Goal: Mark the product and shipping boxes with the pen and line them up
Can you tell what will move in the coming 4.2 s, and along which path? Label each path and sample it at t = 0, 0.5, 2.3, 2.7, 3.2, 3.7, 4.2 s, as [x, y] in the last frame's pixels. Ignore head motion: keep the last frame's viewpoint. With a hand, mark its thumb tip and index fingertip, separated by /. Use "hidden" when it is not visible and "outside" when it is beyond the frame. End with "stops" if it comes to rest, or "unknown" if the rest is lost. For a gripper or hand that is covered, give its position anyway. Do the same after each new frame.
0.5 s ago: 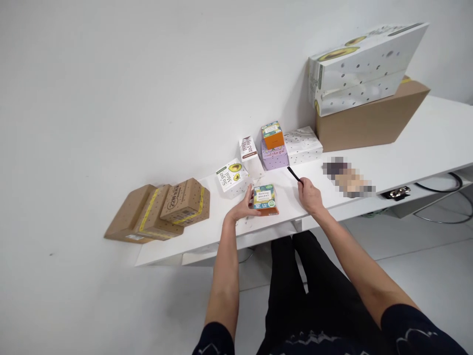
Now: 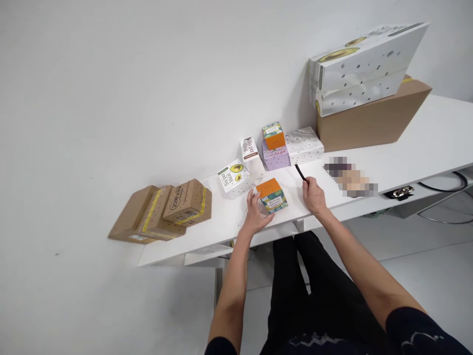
black pen: [303, 177] [307, 173] [291, 174] [284, 173] [281, 174] [290, 180] [293, 183]
right hand: [304, 182]/[303, 180] [309, 180]/[308, 178] [279, 178]/[278, 184] [274, 178]/[275, 185] [272, 179]/[274, 185] [288, 185]/[294, 185] [334, 176]/[342, 173]

